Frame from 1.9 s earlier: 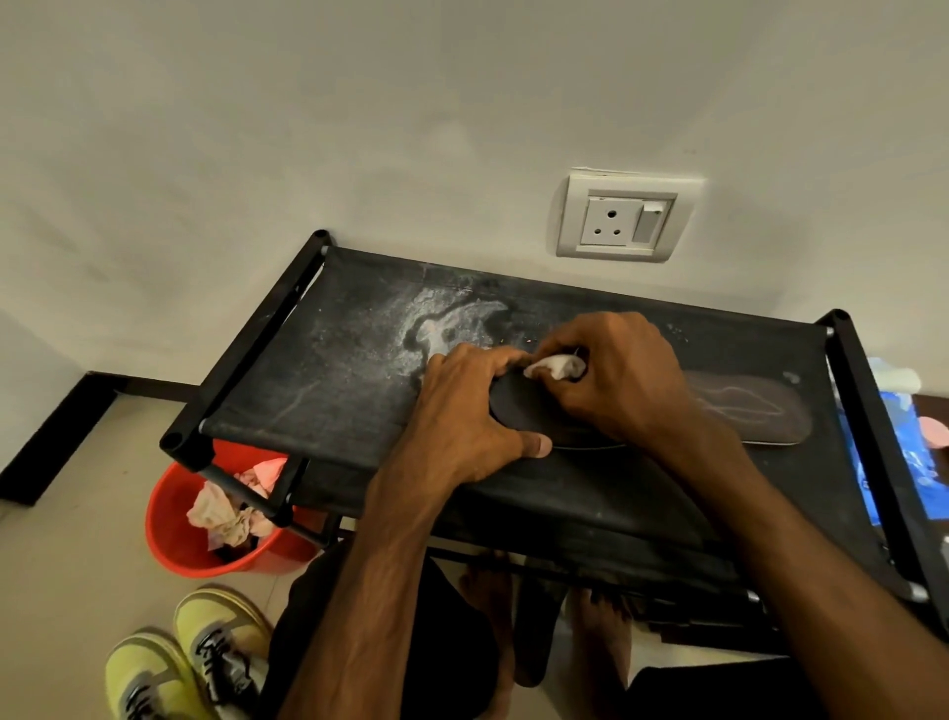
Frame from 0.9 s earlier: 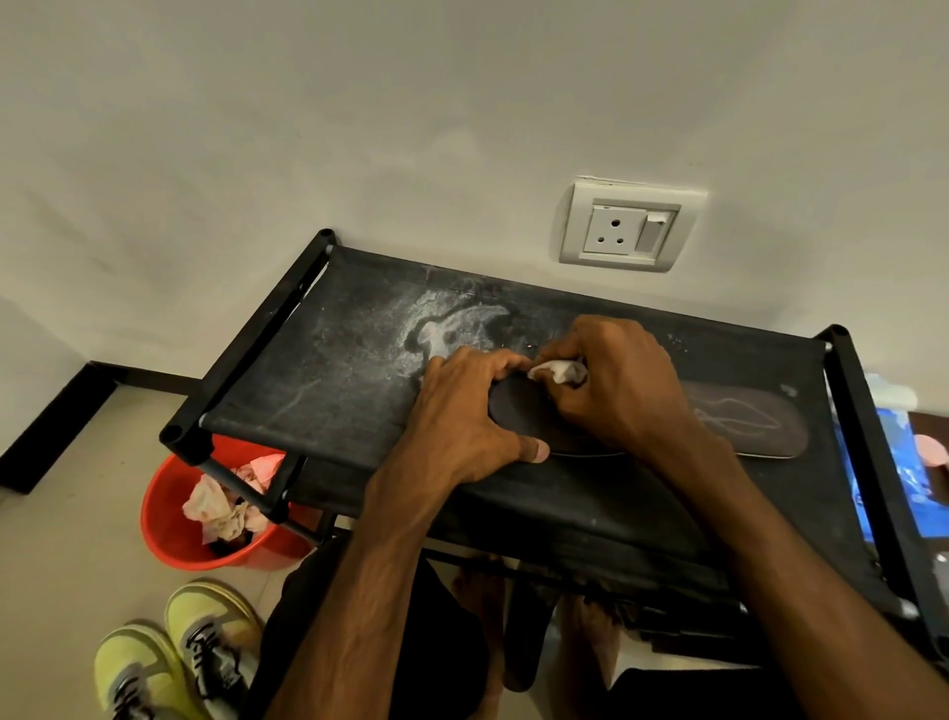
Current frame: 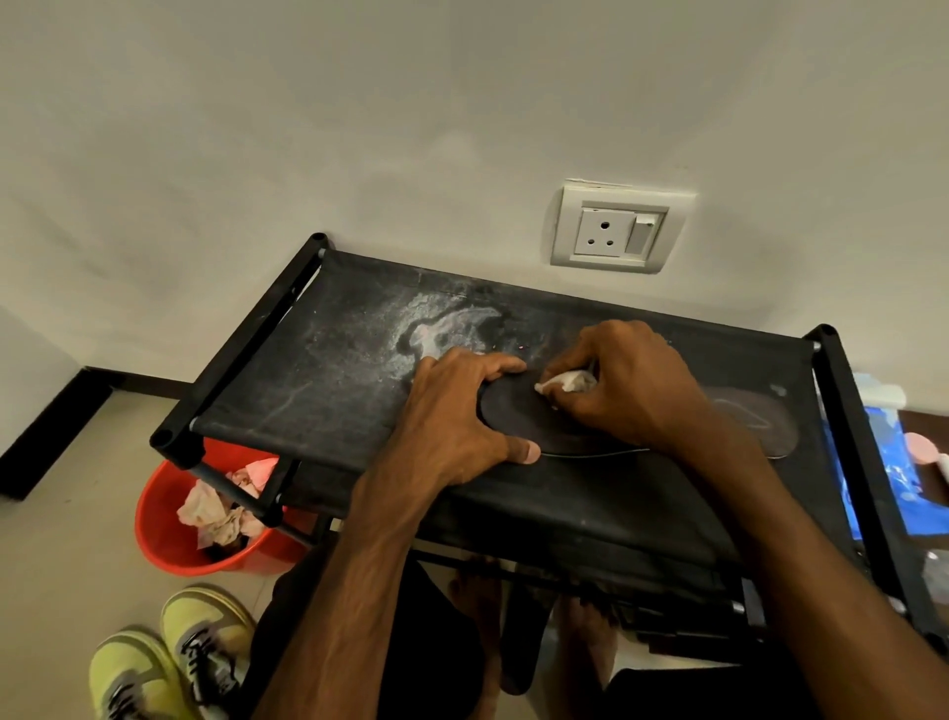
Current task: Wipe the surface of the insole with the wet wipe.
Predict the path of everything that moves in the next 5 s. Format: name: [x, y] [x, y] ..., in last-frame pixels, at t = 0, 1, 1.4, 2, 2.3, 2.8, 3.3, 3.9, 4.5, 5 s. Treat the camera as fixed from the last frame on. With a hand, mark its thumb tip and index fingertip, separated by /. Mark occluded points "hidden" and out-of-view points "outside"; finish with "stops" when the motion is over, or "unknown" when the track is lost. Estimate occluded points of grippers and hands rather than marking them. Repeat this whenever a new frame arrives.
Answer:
crumpled white wet wipe: [569, 383] [581, 406] [571, 386] [570, 369] [596, 427] [573, 424] [527, 394] [523, 403] [591, 386] [618, 356]
left hand: [542, 453]/[523, 361] [540, 452]/[524, 360] [542, 454]/[524, 361] [544, 452]/[523, 360] [543, 450]/[523, 356] [548, 456]/[525, 360] [539, 452]/[518, 367] [539, 452]/[514, 365] [539, 450]/[515, 366] [577, 447]/[539, 340]
right hand: [549, 386]/[535, 374] [560, 419]/[548, 410] [552, 394]/[538, 384] [546, 373]/[539, 361] [578, 445]/[567, 437] [556, 444]/[540, 432] [506, 401]/[491, 383] [503, 411]/[490, 396] [569, 400]/[558, 387] [605, 361]/[588, 349]

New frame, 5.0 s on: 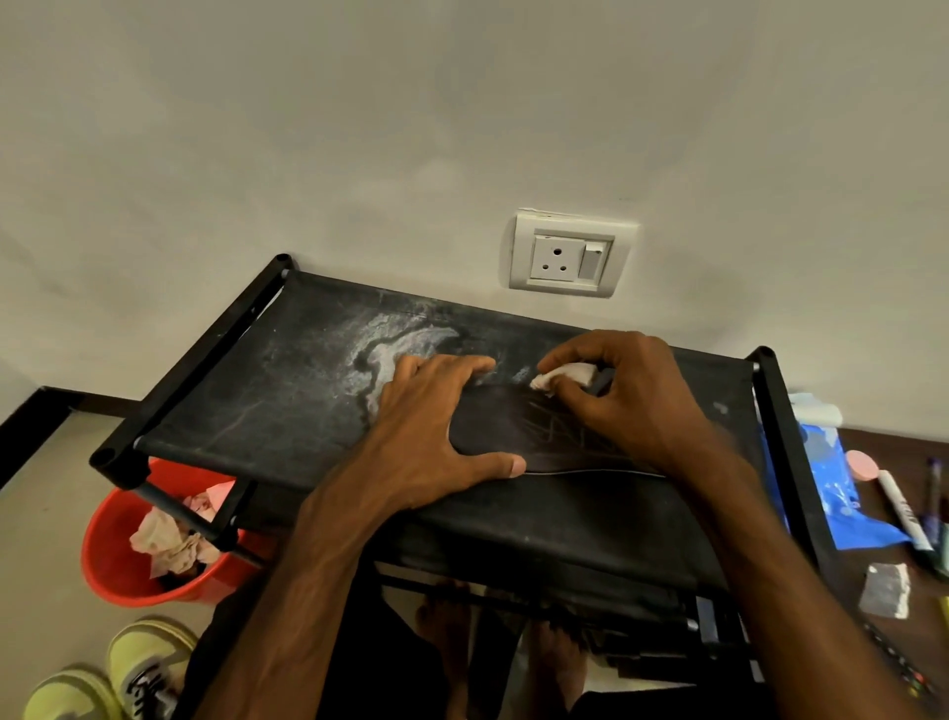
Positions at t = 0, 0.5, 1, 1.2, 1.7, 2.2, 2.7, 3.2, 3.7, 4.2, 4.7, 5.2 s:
crumpled white wet wipe: [568, 376] [540, 375] [540, 388] [540, 390] [543, 391] [548, 416] [548, 414] [529, 383] [530, 386] [576, 379] [590, 374] [558, 391]
right hand: [556, 381]/[539, 369] [522, 382]/[513, 367] [521, 393]/[501, 379] [521, 394]/[503, 380] [518, 399]/[509, 390] [519, 426]/[520, 416] [523, 428]/[519, 423] [510, 388]/[498, 374] [506, 390]/[495, 377] [549, 377]/[546, 369] [567, 366]/[567, 361] [532, 399]/[523, 390]

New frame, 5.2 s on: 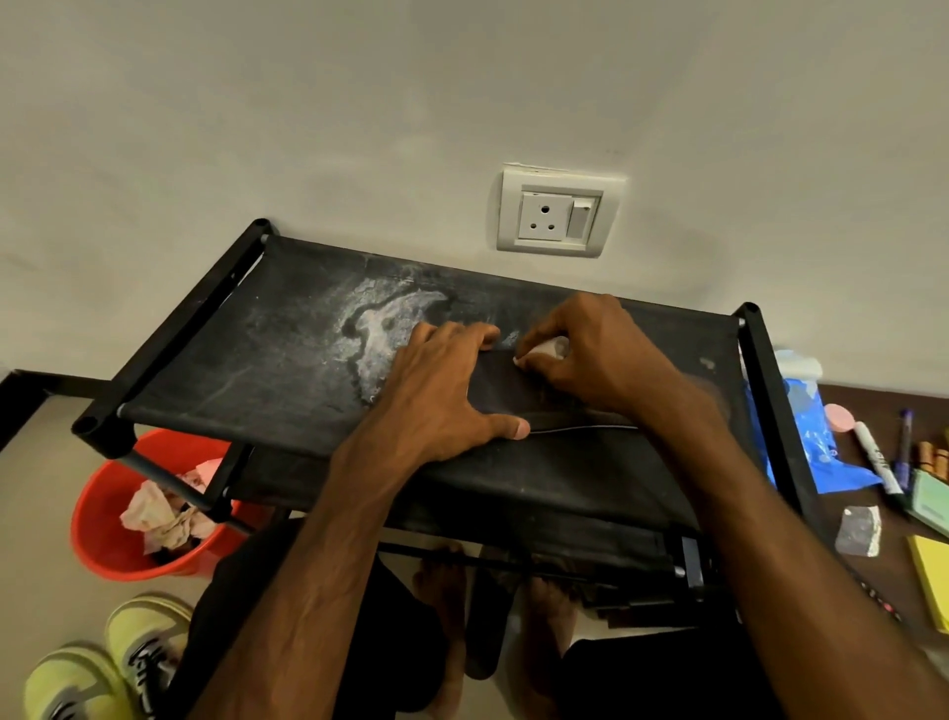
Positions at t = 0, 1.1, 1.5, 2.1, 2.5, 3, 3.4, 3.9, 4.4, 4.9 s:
crumpled white wet wipe: [547, 350] [547, 360] [545, 373] [567, 390] [595, 363] [572, 350] [557, 359] [552, 366] [548, 409] [543, 363]
dark shoe insole: [575, 390] [571, 391] [568, 393] [562, 392] [548, 389] [559, 393] stops
left hand: [530, 425]/[497, 324] [528, 424]/[499, 330] [528, 428]/[498, 334] [527, 424]/[501, 332] [532, 429]/[506, 328] [548, 433]/[522, 334] [535, 435]/[513, 330] [521, 433]/[502, 338] stops
right hand: [522, 359]/[512, 350] [525, 373]/[517, 366] [523, 386]/[511, 380] [541, 397]/[534, 390] [581, 366]/[570, 354] [562, 352]/[549, 332] [543, 363]/[527, 349] [539, 366]/[523, 354] [528, 418]/[516, 405] [520, 369]/[517, 360]

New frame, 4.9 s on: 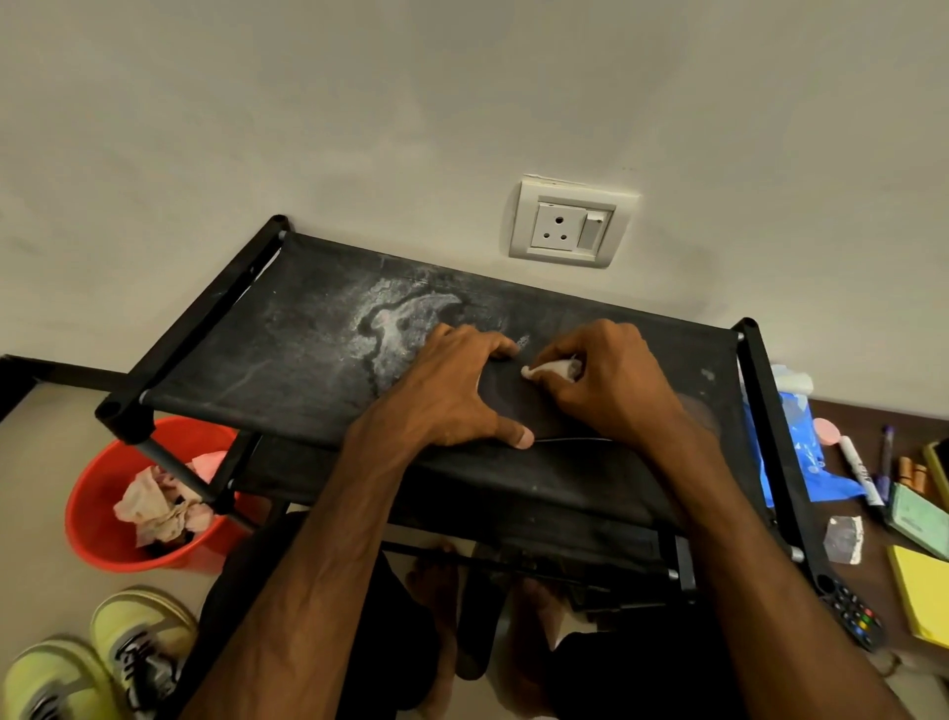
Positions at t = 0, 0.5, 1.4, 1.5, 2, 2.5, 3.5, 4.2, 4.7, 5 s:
crumpled white wet wipe: [555, 368] [557, 401] [562, 359] [557, 374] [560, 408] [518, 376] [573, 391] [559, 391] [563, 357] [565, 405]
right hand: [533, 373]/[529, 364] [532, 408]/[532, 400] [535, 360]/[537, 353] [532, 381]/[529, 372] [530, 422]/[531, 411] [498, 384]/[489, 370] [546, 397]/[541, 386] [541, 398]/[526, 385] [544, 363]/[535, 349] [549, 420]/[531, 409]

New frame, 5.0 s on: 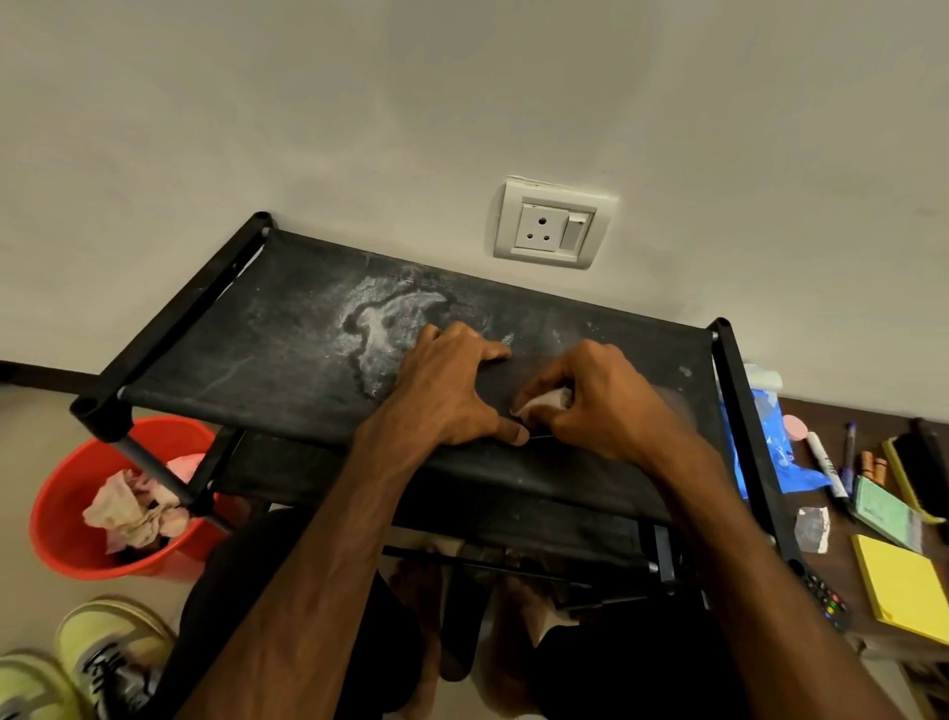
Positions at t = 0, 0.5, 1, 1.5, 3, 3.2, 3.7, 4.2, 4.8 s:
crumpled white wet wipe: [547, 401] [536, 356] [534, 359] [545, 382] [579, 360] [569, 364] [576, 382] [587, 409] [555, 356]
left hand: [531, 438]/[506, 344] [528, 434]/[509, 345] [511, 433]/[489, 331] [513, 435]/[493, 337] [547, 429]/[529, 341] [547, 430]/[525, 344] stops
right hand: [531, 415]/[514, 405] [519, 365]/[506, 348] [518, 366]/[504, 349] [524, 396]/[509, 386] [556, 359]/[551, 352] [549, 365]/[544, 358] [555, 389]/[555, 378] [557, 421]/[551, 411] [543, 361]/[531, 352]

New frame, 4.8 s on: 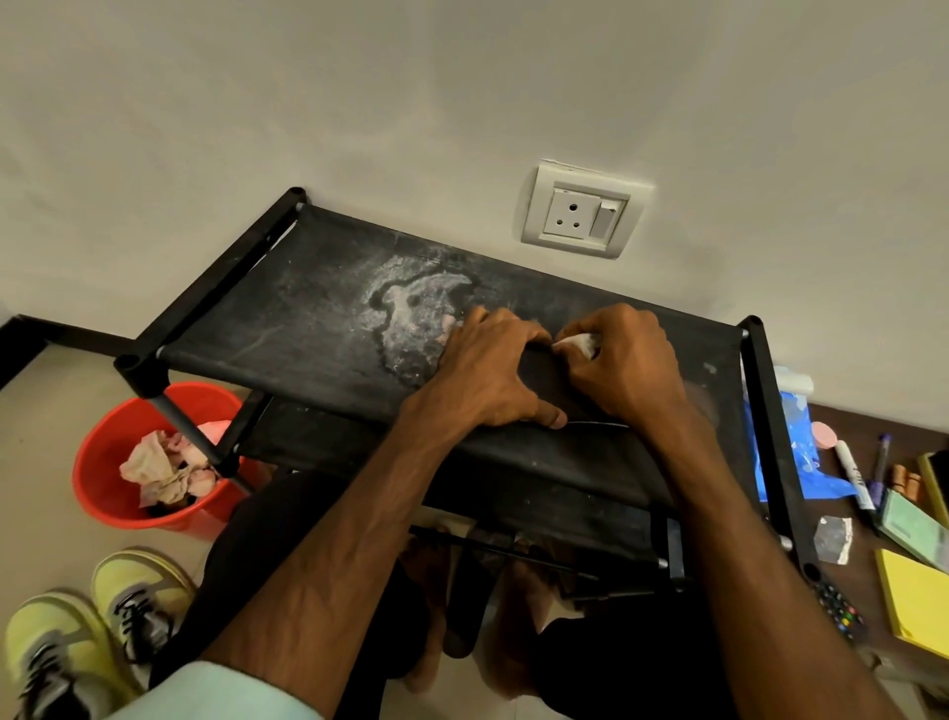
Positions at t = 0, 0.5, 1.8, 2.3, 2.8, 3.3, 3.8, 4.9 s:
crumpled white wet wipe: [578, 344] [571, 353] [615, 356] [601, 383] [594, 355] [603, 392] [599, 396] [625, 396]
left hand: [566, 422]/[546, 336] [563, 423]/[543, 336] [575, 418]/[567, 341] [572, 418]/[562, 341] stops
right hand: [565, 348]/[554, 339] [551, 359]/[547, 341] [598, 356]/[592, 343] [574, 390]/[571, 379] [577, 357]/[571, 350] [576, 405]/[576, 398] [573, 406]/[571, 401] [602, 408]/[599, 403]

